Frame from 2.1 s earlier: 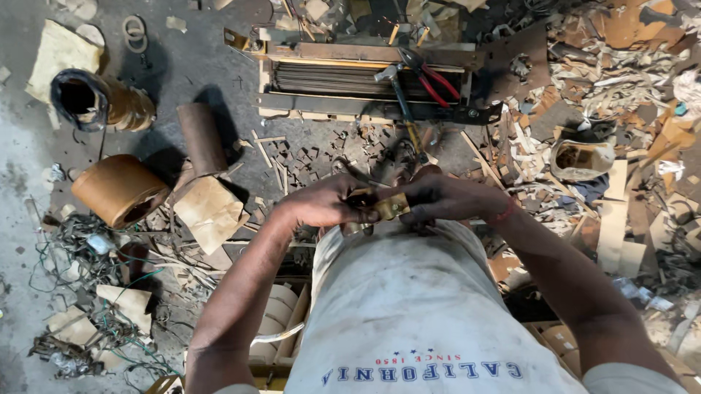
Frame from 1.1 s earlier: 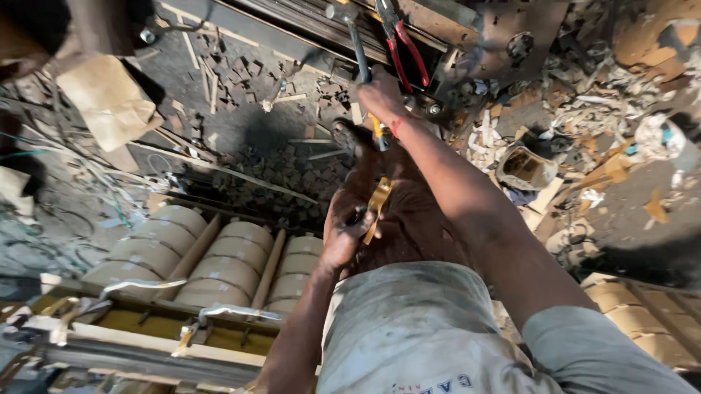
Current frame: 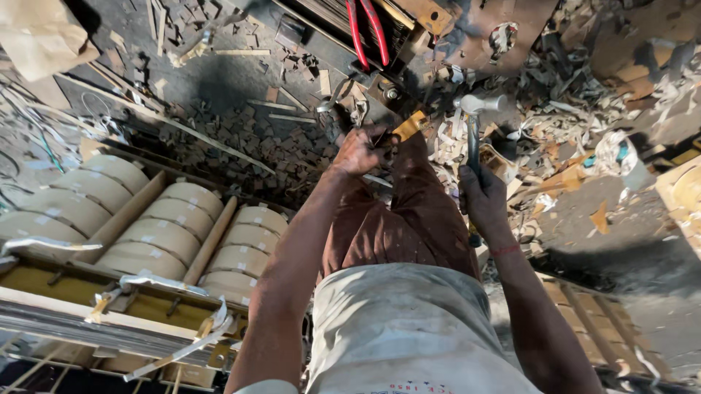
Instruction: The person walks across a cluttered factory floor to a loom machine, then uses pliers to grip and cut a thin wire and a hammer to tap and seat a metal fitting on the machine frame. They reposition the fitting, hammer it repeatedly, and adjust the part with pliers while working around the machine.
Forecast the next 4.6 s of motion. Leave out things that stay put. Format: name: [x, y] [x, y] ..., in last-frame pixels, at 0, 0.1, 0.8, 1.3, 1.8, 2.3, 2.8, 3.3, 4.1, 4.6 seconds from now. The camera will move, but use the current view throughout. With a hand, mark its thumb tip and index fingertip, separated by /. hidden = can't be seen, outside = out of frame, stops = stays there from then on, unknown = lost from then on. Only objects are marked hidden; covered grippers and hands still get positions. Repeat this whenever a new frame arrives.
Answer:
ball-peen hammer with yellow and black grip: [473, 159] [465, 167] [458, 189] [442, 188] [451, 199] [459, 177] [467, 170] [430, 215] [475, 177] [534, 202]
bent brass-coloured metal strip: [407, 127] [408, 125] [413, 109] [418, 106] [415, 111] [414, 120] [414, 180] [366, 242] [389, 212] [417, 231]
left hand: [396, 144]/[391, 127] [393, 141]/[389, 120] [397, 119]/[400, 100] [403, 113]/[414, 90] [395, 120]/[400, 99] [403, 125]/[409, 115] [391, 191]/[399, 173] [375, 233]/[383, 209] [381, 191]/[387, 184] [415, 221]/[421, 219]
right hand: [463, 168]/[462, 177] [460, 178]/[454, 189] [457, 201]/[441, 205] [443, 199]/[428, 205] [442, 202]/[434, 205] [439, 178]/[442, 169] [426, 193]/[435, 178] [403, 247]/[405, 224] [438, 206]/[436, 186] [454, 229]/[462, 211]

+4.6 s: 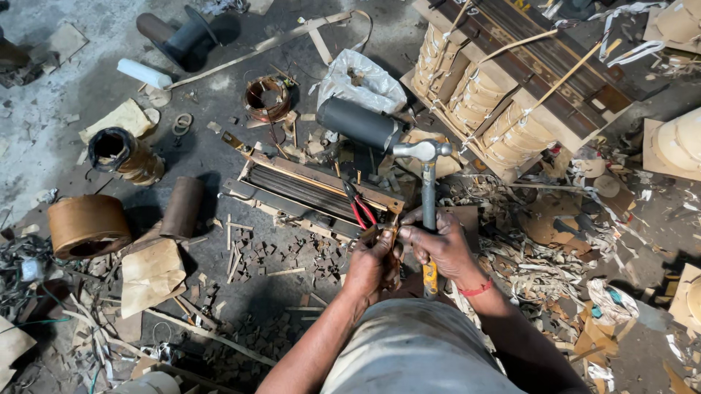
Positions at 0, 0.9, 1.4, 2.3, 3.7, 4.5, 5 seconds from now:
ball-peen hammer with yellow and black grip: [429, 210] [436, 250] [423, 252] [427, 252] [440, 262] [448, 259] [441, 248]
bent brass-coloured metal strip: [392, 241] [379, 238] [392, 239] [389, 228] [394, 243] [409, 237] [408, 234]
left hand: [387, 230]/[393, 237] [371, 230]/[381, 230] [384, 232]/[387, 235] [381, 222]/[391, 234] [388, 228]/[397, 240] [402, 228]/[395, 227] [402, 228]/[415, 239]
right hand: [406, 232]/[407, 225] [415, 256]/[416, 240] [409, 231]/[405, 237] [415, 233]/[415, 214] [416, 241]/[409, 237] [429, 233]/[425, 225] [426, 232]/[428, 216]

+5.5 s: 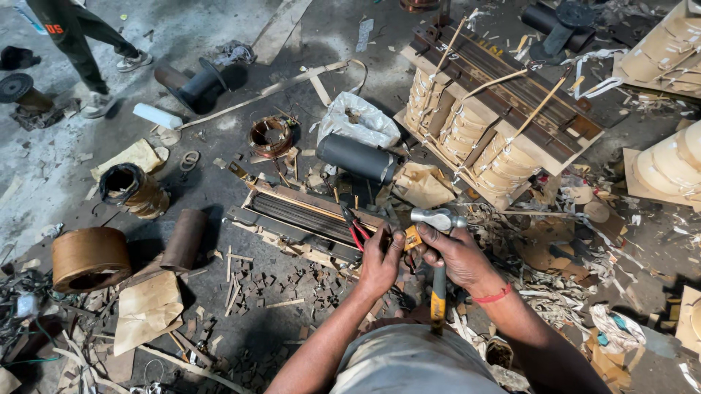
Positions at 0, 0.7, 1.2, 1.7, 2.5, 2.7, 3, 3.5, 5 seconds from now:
ball-peen hammer with yellow and black grip: [439, 266] [432, 246] [431, 265] [431, 251] [436, 251] [441, 255] [438, 267] [438, 262] [494, 226]
bent brass-coloured metal strip: [410, 238] [397, 237] [401, 234] [398, 235] [404, 236] [402, 235] [405, 234] [405, 234] [377, 231]
left hand: [402, 231]/[400, 234] [391, 235]/[402, 245] [394, 228]/[401, 237] [387, 227]/[401, 239] [394, 227]/[406, 243] [389, 223]/[401, 237] [396, 228]/[400, 239] [393, 226]/[408, 240] [370, 221]/[381, 234]
right hand: [426, 230]/[417, 225] [412, 236]/[411, 216] [419, 229]/[416, 225] [417, 230]/[413, 213] [412, 235]/[413, 222] [421, 233]/[418, 220] [430, 231]/[423, 228] [424, 239]/[421, 221] [502, 200]/[502, 185]

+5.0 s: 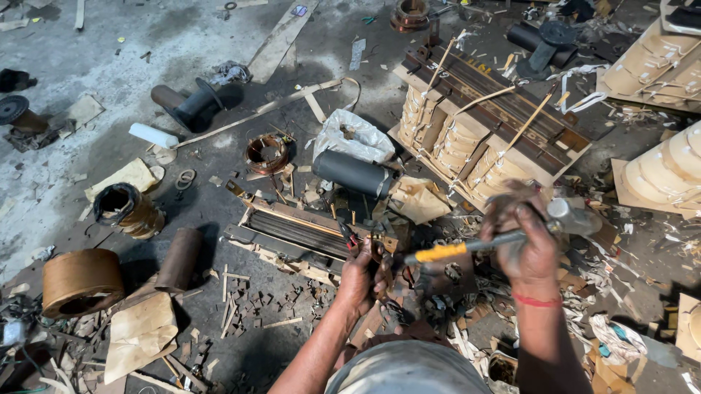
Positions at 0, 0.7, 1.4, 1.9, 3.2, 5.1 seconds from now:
ball-peen hammer with yellow and black grip: [491, 241] [437, 277] [446, 282] [444, 282] [441, 290] [513, 239]
bent brass-coloured metal strip: [376, 247] [409, 250] [408, 250] [410, 247] [409, 251] hidden
left hand: [368, 238]/[379, 250] [401, 244]/[412, 254] [399, 245]/[409, 257] [400, 241]/[409, 256] [398, 249]/[409, 258] [370, 4]/[377, 21]
right hand: [497, 215]/[496, 200] [427, 252]/[430, 225] [434, 243]/[432, 227] [429, 248]/[424, 239] [426, 257]/[427, 246] [529, 197]/[517, 198]

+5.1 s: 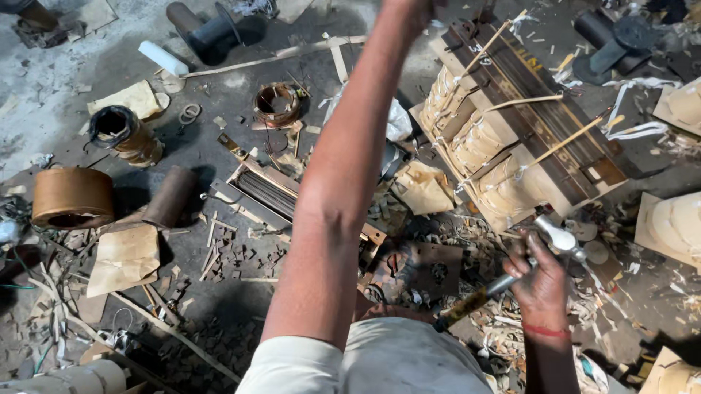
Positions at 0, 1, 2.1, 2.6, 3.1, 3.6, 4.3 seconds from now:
ball-peen hammer with yellow and black grip: [506, 280] [455, 261] [477, 284] [478, 286] [496, 292] [463, 368] [289, 351]
bent brass-coloured metal strip: hidden [428, 222] [454, 254] [457, 259] [461, 267] [369, 287] [275, 240]
left hand: outside [418, 214]/[426, 229] [442, 243]/[448, 262] [443, 247]/[447, 265] [447, 263]/[453, 276] [363, 288]/[371, 304] [265, 241]/[271, 228]
right hand: [538, 240]/[525, 237] [455, 216]/[453, 213] [476, 248]/[476, 243] [474, 255]/[475, 244] [470, 269]/[480, 260] [471, 317]/[465, 317] [281, 342]/[281, 351]

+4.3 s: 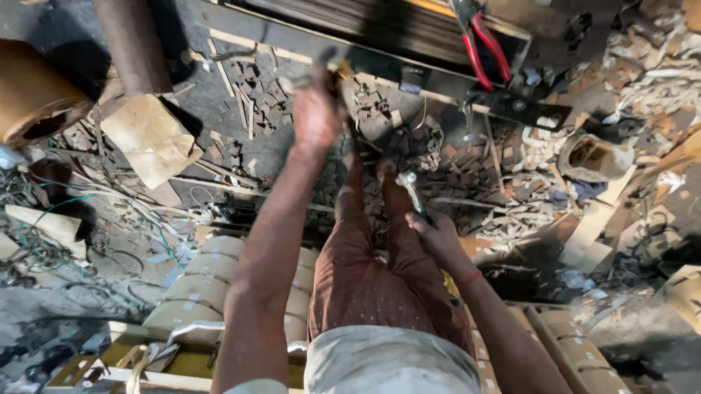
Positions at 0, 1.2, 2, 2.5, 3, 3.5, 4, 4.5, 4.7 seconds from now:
ball-peen hammer with yellow and black grip: [425, 222] [405, 210] [424, 126] [438, 105] [444, 146] [475, 194] [434, 142] [427, 137] [463, 129]
bent brass-coloured metal strip: [341, 72] [402, 113] [388, 110] [397, 83] [405, 87] [330, 191] [365, 149] hidden hidden
small dark steel bracket: [412, 79] [412, 79] [415, 82] [421, 65] [427, 48] [426, 54] stops
left hand: [326, 80]/[326, 52] [389, 112]/[394, 101] [401, 118]/[399, 117] [412, 89]/[414, 101] [418, 34]/[418, 42] [344, 172]/[343, 183] [369, 128]/[374, 136] [412, 92]/[413, 97] [419, 87]/[414, 93]
right hand: [412, 215]/[412, 221] [394, 185]/[399, 185] [420, 91]/[420, 89] [435, 71]/[422, 82] [433, 148]/[423, 145] [445, 167]/[429, 167] [419, 171]/[412, 170] [432, 150]/[423, 166] [446, 136]/[447, 155]

